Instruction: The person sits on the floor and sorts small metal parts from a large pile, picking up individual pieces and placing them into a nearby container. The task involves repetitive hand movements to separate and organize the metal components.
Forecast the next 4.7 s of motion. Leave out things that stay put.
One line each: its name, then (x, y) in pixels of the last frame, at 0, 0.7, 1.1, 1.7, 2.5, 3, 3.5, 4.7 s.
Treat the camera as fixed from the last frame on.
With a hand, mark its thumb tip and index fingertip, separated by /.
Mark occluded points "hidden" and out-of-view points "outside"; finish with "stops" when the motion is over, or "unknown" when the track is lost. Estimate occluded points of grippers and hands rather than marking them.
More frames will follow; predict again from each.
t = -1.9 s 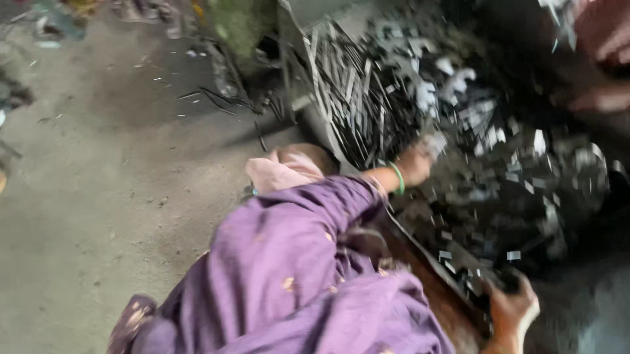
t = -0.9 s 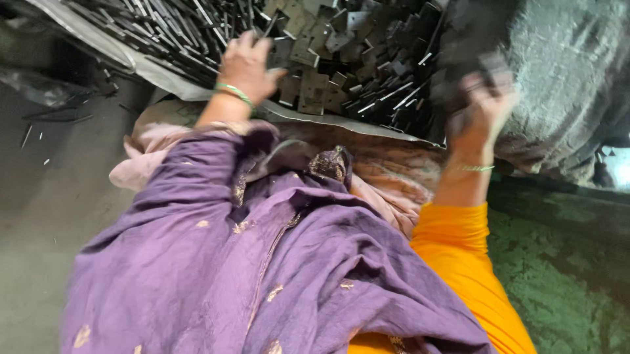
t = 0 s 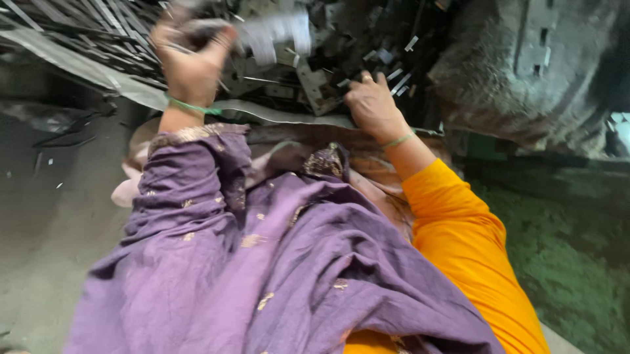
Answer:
notched metal hinge leaf: (258, 35) (246, 55) (174, 58) (330, 78) (521, 29) stops
notched metal hinge leaf: hidden (398, 75) (363, 84) (348, 73) (536, 31) stops
notched metal hinge leaf: hidden hidden hidden hidden (224, 19) (210, 17) (148, 6) (392, 80)
notched metal hinge leaf: hidden hidden hidden hidden hidden (354, 45) (410, 63) (408, 78)
thin steel hinge pin: hidden (252, 31) (200, 49) hidden hidden hidden hidden hidden
left hand: (233, 29)/(208, 6) (236, 73)/(231, 67) (190, 42)/(191, 43) (330, 98)/(331, 67) (207, 6)/outside (215, 35)/(192, 17) (171, 23)/(169, 7) (252, 70)/(222, 35)
right hand: (354, 103)/(354, 105) (426, 56)/(425, 55) (369, 85)/(362, 69) (355, 101)/(356, 64) (443, 46)/(435, 13) (376, 35)/(372, 29) (404, 70)/(415, 53) (405, 105)/(414, 73)

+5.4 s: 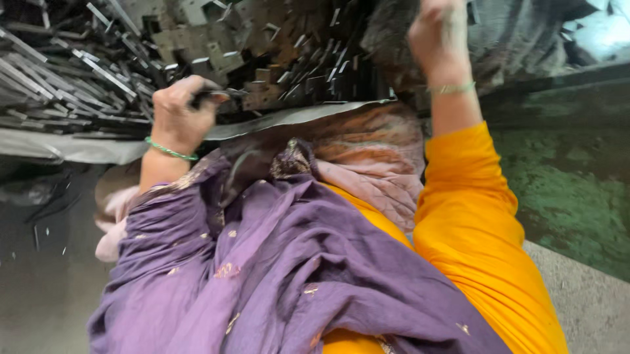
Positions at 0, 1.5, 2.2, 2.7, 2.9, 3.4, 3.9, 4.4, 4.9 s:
notched metal hinge leaf: (214, 95) (162, 79) (259, 133) (256, 138) (247, 121) (300, 67) (378, 25) outside outside
notched metal hinge leaf: hidden (315, 45) (293, 106) (269, 114) (261, 115) (314, 59) (394, 20) outside outside
notched metal hinge leaf: hidden hidden hidden hidden hidden hidden (203, 31) (185, 82) (94, 90)
left hand: (216, 96)/(213, 87) (135, 57)/(118, 40) (263, 121)/(278, 108) (227, 104)/(267, 101) (210, 107)/(261, 99) (261, 104)/(244, 65) (177, 30)/(166, 23) (158, 73)/(144, 48) (95, 112)/(68, 73)
right hand: (426, 14)/outside (341, 81)/(343, 78) (293, 142)/(284, 136) (282, 136)/(268, 124) (265, 140)/(248, 127) (330, 78)/(328, 48) (451, 6)/outside (329, 65)/(325, 66) (309, 72)/(309, 55)

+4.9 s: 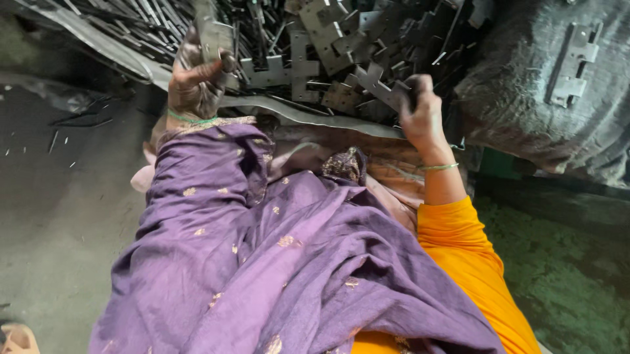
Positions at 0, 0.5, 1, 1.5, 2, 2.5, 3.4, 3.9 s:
notched metal hinge leaf: (216, 41) (249, 69) (267, 74) (371, 71) outside (603, 80) stops
notched metal hinge leaf: (381, 87) (382, 97) (388, 99) (385, 72) outside (620, 84) stops
notched metal hinge leaf: hidden hidden hidden hidden (320, 32) (333, 49) (247, 40) (258, 17)
notched metal hinge leaf: hidden hidden hidden hidden hidden hidden (376, 98) (382, 85)
thin steel hinge pin: hidden hidden (275, 70) (386, 66) hidden hidden hidden hidden
left hand: (216, 61)/(208, 20) (236, 72)/(247, 63) (281, 63)/(286, 49) (367, 88)/(368, 75) (342, 70)/(338, 55) (309, 19)/(327, 19) (254, 42)/(237, 34) (264, 32)/(249, 20)
right hand: (400, 94)/(408, 80) (394, 105)/(396, 92) (396, 97)/(406, 68) (384, 110)/(394, 72) (627, 81)/outside (559, 67)/(575, 46) (374, 102)/(374, 91) (379, 85)/(385, 80)

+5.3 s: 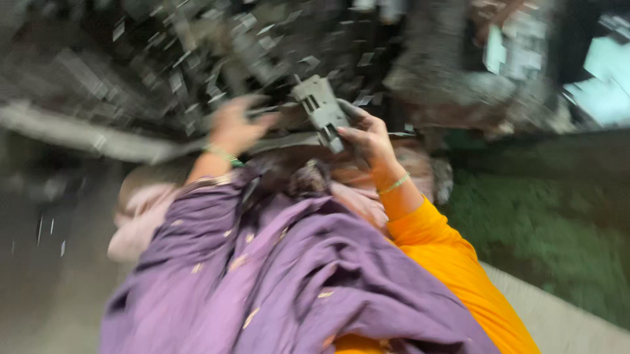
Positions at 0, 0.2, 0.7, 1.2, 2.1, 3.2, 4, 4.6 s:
notched metal hinge leaf: (315, 115) (396, 59) (466, 40) (466, 40) hidden hidden hidden hidden
notched metal hinge leaf: (328, 109) (413, 56) (479, 40) (479, 40) hidden hidden hidden hidden
notched metal hinge leaf: hidden (230, 110) (221, 108) (170, 95) (230, 95) (431, 59) (466, 37) (466, 37)
notched metal hinge leaf: hidden hidden hidden hidden (352, 82) (446, 57) (479, 37) (479, 37)
notched metal hinge leaf: hidden hidden hidden hidden hidden hidden (128, 92) (236, 109)
left hand: (272, 121)/(258, 100) (240, 124)/(223, 90) (225, 126)/(216, 103) (169, 103)/(164, 90) (217, 102)/(224, 86) (269, 106)/(234, 73) (138, 79)/(139, 60) (233, 108)/(236, 109)
right hand: (339, 129)/(336, 98) (409, 87)/(425, 55) (398, 59)/(392, 44) (300, 52)/(287, 30) (361, 54)/(354, 54) (433, 68)/(450, 39) (309, 49)/(296, 40) (321, 44)/(304, 37)

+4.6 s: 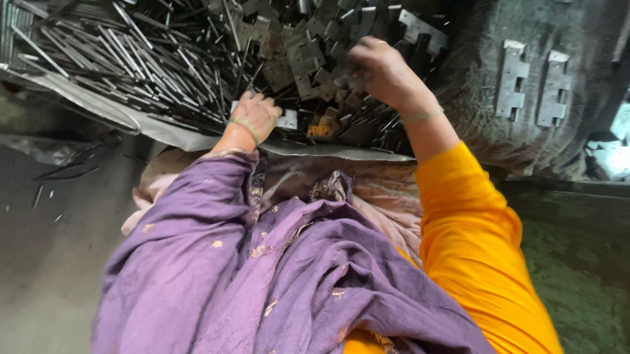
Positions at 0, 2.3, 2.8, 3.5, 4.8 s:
notched metal hinge leaf: (271, 117) (514, 65) stops
notched metal hinge leaf: (349, 71) (530, 66) stops
notched metal hinge leaf: hidden (221, 36) (314, 90) (274, 104) (407, 93)
notched metal hinge leaf: hidden hidden (340, 50) (363, 80) (425, 95)
thin steel hinge pin: hidden hidden hidden (284, 103) (414, 95)
left hand: (269, 117)/(272, 118) (251, 50)/(254, 50) (303, 99)/(307, 92) (277, 94)/(286, 75) (266, 55)/(281, 32)
right hand: (367, 70)/(352, 62) (337, 55)/(328, 42) (346, 58)/(338, 51) (364, 88)/(365, 65) (424, 111)/(428, 86)

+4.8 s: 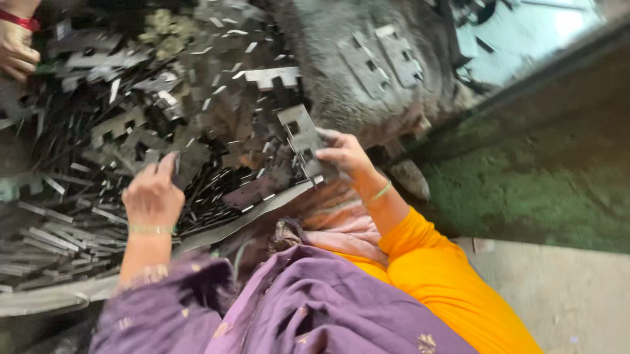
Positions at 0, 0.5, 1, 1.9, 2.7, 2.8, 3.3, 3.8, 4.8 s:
notched metal hinge leaf: (299, 146) (343, 69) (354, 79) hidden hidden hidden hidden hidden hidden
notched metal hinge leaf: (313, 140) (352, 63) (361, 72) hidden hidden hidden hidden hidden hidden
notched metal hinge leaf: hidden (200, 214) (90, 222) (142, 207) (202, 208) (197, 196) (362, 57) (370, 80) hidden
notched metal hinge leaf: hidden hidden hidden (211, 173) (213, 197) (210, 191) (375, 51) (380, 77) hidden
notched metal hinge leaf: hidden hidden hidden hidden hidden hidden hidden (155, 178) (195, 191)
thin steel hinge pin: hidden hidden hidden (169, 195) (215, 195) hidden hidden hidden hidden
left hand: (167, 182)/(169, 159) (184, 210)/(176, 207) (132, 205)/(129, 193) (146, 193)/(153, 188) (177, 191)/(201, 173) (193, 181)/(212, 169) (202, 165)/(180, 153) (152, 176)/(151, 171) (202, 184)/(203, 179)
right hand: (320, 152)/(314, 129) (350, 87)/(343, 59) (242, 161)/(233, 157) (231, 155)/(219, 156) (251, 217)/(231, 198) (258, 210)/(227, 193) (376, 91)/(378, 68) (318, 124)/(304, 109) (286, 140)/(289, 130)

